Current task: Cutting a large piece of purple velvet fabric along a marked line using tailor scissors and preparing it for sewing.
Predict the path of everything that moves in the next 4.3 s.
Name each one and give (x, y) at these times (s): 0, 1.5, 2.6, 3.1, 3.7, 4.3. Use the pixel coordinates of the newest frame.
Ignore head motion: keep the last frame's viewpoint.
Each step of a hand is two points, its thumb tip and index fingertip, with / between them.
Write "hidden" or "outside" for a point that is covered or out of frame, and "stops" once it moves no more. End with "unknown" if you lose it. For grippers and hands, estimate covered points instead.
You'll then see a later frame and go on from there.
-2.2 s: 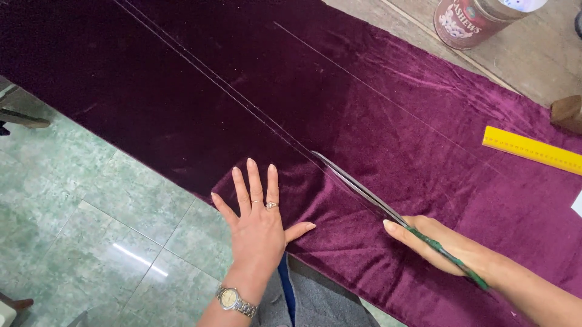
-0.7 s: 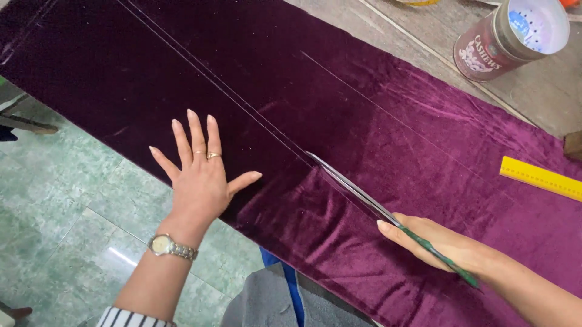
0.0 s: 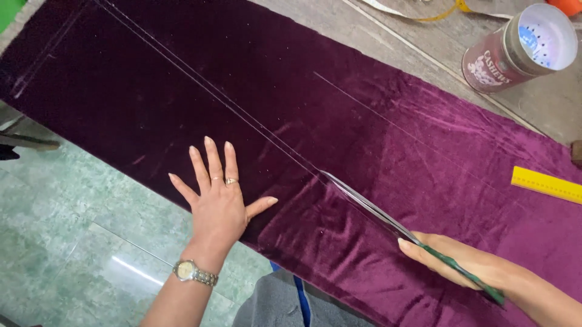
green-handled tailor scissors: (412, 238) (372, 208) (357, 196) (350, 189) (344, 184) (318, 162)
left hand: (277, 199)/(227, 144) (278, 198)/(225, 142) (279, 200)/(225, 140) (225, 151)/(163, 94) (215, 149)/(160, 90) (217, 149)/(161, 90)
right hand: (401, 247)/(418, 260) (363, 216)/(382, 229) (345, 203)/(368, 215) (339, 196)/(361, 207) (330, 191)/(357, 202) (308, 171)/(330, 181)

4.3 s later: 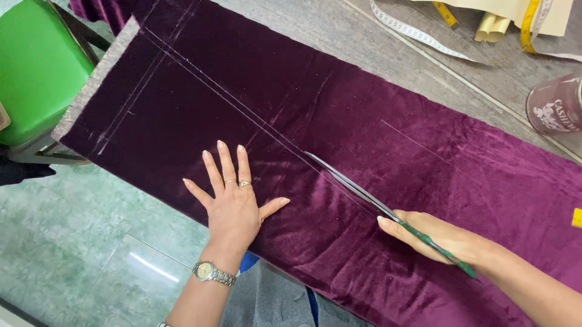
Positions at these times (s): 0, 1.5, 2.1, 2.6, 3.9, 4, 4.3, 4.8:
green-handled tailor scissors: (391, 215) (366, 194) (350, 181) (326, 163) (311, 153) (310, 152) (311, 153) (291, 138)
left hand: (289, 200)/(239, 148) (290, 201)/(236, 146) (290, 201)/(235, 145) (290, 200)/(232, 143) (183, 110)/(140, 74) stops
right hand: (381, 224)/(405, 235) (354, 203)/(379, 213) (336, 187)/(367, 198) (311, 167)/(341, 178) (301, 161)/(322, 173) (300, 160)/(322, 171) (297, 160)/(325, 170) (278, 145)/(300, 156)

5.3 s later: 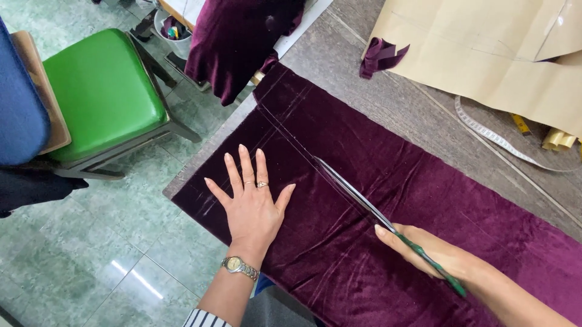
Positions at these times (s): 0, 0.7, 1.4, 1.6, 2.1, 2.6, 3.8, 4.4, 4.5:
green-handled tailor scissors: (389, 226) (373, 210) (358, 193) (360, 193) (342, 175) (343, 176) (351, 182) (493, 224) (496, 226)
left hand: (293, 185)/(259, 150) (293, 185)/(259, 150) (294, 186)/(259, 150) (294, 185)/(260, 150) (294, 185)/(260, 150) (294, 187)/(258, 152) (292, 189)/(257, 152) (292, 176)/(261, 140) (294, 148)/(265, 115)
right hand: (375, 231)/(400, 245) (361, 212)/(378, 235) (348, 192)/(365, 215) (348, 195)/(369, 218) (332, 180)/(350, 203) (332, 182)/(352, 209) (339, 187)/(365, 205) (482, 213)/(472, 237) (484, 214)/(466, 231)

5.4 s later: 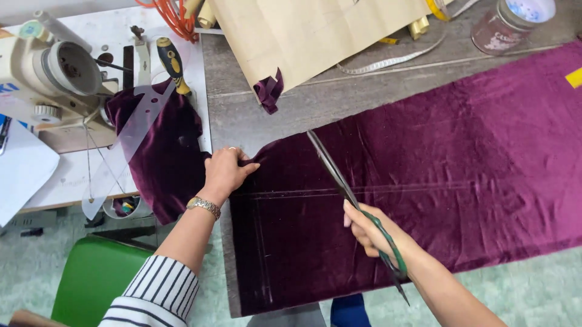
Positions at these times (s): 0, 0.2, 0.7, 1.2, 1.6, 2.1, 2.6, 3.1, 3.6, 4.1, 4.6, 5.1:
green-handled tailor scissors: (355, 205) (346, 232) (328, 264) (309, 239) (304, 225) (296, 205) (297, 198) (338, 204) (344, 198) (297, 210) (267, 252) (199, 324)
large purple velvet fabric: (427, 182) (426, 179) (425, 183) (424, 182) (422, 186) (417, 186) (447, 174) stops
small rectangular velvet offcut: hidden hidden hidden hidden hidden (260, 166) (257, 165) (268, 105) hidden hidden hidden hidden
bunch of purple velvet scraps: (268, 92) (268, 92) (268, 92) (268, 92) (268, 92) (268, 92) (268, 92) (277, 97) (231, 119) (136, 206) outside outside
left hand: (258, 165)/(246, 165) (258, 160)/(244, 161) (257, 149)/(243, 153) (257, 145)/(246, 153) (254, 153)/(248, 161) (253, 160)/(234, 168) (248, 148)/(236, 161) (272, 109)/(269, 105) (209, 88)/(231, 97) (140, 190)/(127, 177) outside outside
right hand: (344, 202)/(349, 225) (344, 230)/(337, 254) (333, 256)/(316, 284) (317, 221)/(294, 251) (306, 211)/(305, 247) (297, 188)/(300, 226) (295, 184)/(302, 220) (336, 199)/(335, 234) (344, 194)/(342, 229) (290, 209)/(298, 238) (261, 250)/(281, 274) (194, 326)/outside

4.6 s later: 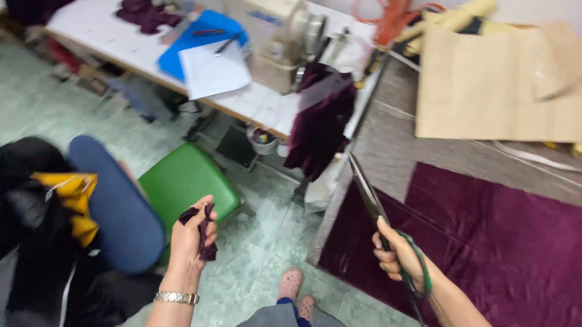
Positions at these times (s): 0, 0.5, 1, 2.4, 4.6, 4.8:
green-handled tailor scissors: (382, 223) (308, 236) (102, 284) outside outside outside
bunch of purple velvet scraps: (204, 229) outside outside outside hidden hidden
left hand: (207, 208)/(211, 198) outside outside outside (37, 71)/(24, 78) outside
right hand: (380, 218)/(381, 246) (302, 236)/(308, 259) (103, 280)/(104, 311) outside outside outside

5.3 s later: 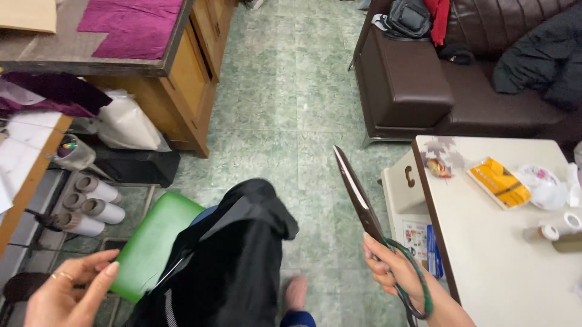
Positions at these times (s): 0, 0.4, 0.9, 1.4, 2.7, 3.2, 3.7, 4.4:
green-handled tailor scissors: (375, 232) (386, 137) (367, 47) (277, 3) (109, 27) (92, 56) (84, 63) (84, 63)
large purple velvet fabric: (135, 25) (135, 25) (135, 25) (135, 25) (135, 25) (135, 25) outside outside
left hand: (114, 268)/(114, 254) (227, 138)/(225, 132) (284, 27)/(282, 29) (207, 30)/(202, 29) (130, 34)/(125, 42) (119, 61)/(106, 75) (115, 43)/(109, 58) outside
right hand: (364, 234)/(379, 261) (390, 112)/(388, 121) (363, 33)/(372, 33) outside outside (86, 8)/(67, 9) outside outside

